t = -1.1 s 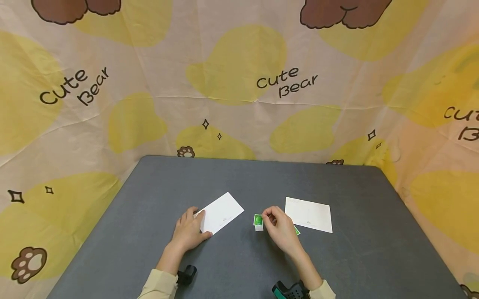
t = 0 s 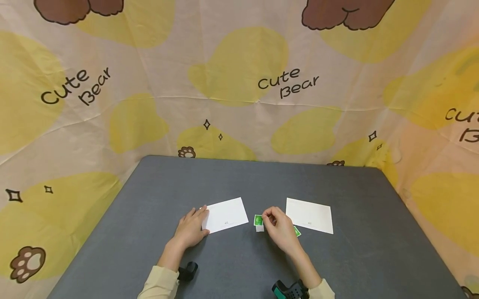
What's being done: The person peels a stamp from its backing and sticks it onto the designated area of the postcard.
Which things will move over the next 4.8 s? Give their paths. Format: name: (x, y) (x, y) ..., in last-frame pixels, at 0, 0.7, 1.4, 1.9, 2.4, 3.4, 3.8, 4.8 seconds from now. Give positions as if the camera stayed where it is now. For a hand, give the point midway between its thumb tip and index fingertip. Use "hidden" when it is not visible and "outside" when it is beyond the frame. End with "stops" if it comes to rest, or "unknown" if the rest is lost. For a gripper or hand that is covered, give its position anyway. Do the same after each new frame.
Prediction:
green stamp: (258, 220) (257, 218) (251, 215) (247, 213) (244, 208) (239, 205) stops
right hand: (261, 218) (259, 217) (253, 213) (249, 210) (246, 206) (239, 203) stops

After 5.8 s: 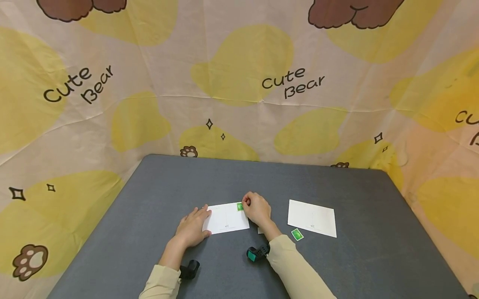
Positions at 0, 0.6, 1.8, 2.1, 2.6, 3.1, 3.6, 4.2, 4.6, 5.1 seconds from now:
right hand: (241, 204) (241, 203) (236, 211) (233, 215) stops

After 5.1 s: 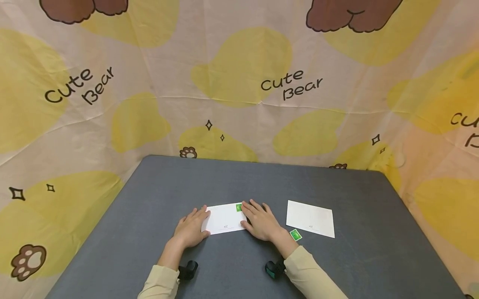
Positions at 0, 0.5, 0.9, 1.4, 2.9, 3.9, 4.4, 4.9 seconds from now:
right hand: (237, 215) (231, 216) (231, 215) (234, 217) (237, 219) (243, 215) (255, 214) (272, 215)

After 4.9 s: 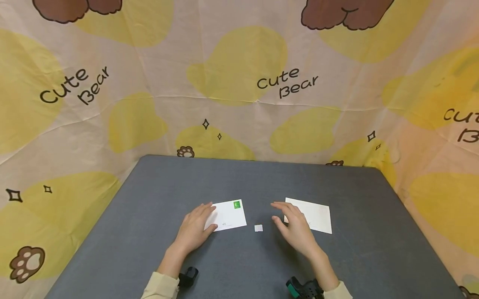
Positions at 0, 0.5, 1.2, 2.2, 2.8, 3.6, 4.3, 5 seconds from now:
left hand: (213, 217) (225, 215) (246, 216) (272, 214) (281, 212) (285, 213) stops
right hand: (270, 213) (285, 214) (294, 222) (294, 230) stops

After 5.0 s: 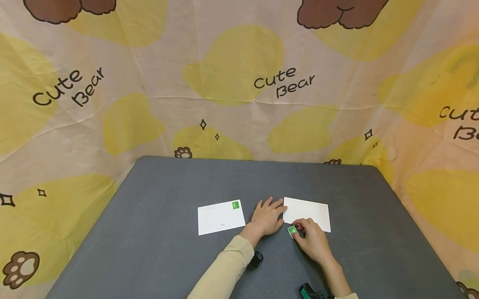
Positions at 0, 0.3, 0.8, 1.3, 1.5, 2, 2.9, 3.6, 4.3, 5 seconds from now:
green stamp: (293, 231) (292, 232) (293, 233) (293, 232) (294, 231) (296, 230) (293, 225) (281, 221) (275, 219) (271, 216)
right hand: (291, 231) (291, 231) (294, 229) (295, 228) (295, 228) (298, 227) (295, 223) (284, 219) (279, 216) (273, 220)

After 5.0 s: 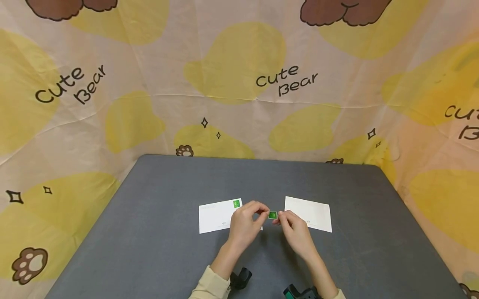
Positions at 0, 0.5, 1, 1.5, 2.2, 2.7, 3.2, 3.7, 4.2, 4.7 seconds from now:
green stamp: (272, 215) (272, 215) (271, 217) (269, 216) (266, 213) stops
left hand: (266, 212) (265, 214) (264, 216) (260, 214) (256, 214) (254, 212) (257, 214) stops
right hand: (274, 219) (273, 219) (271, 217) (271, 217) (269, 213) (268, 214) (264, 216) stops

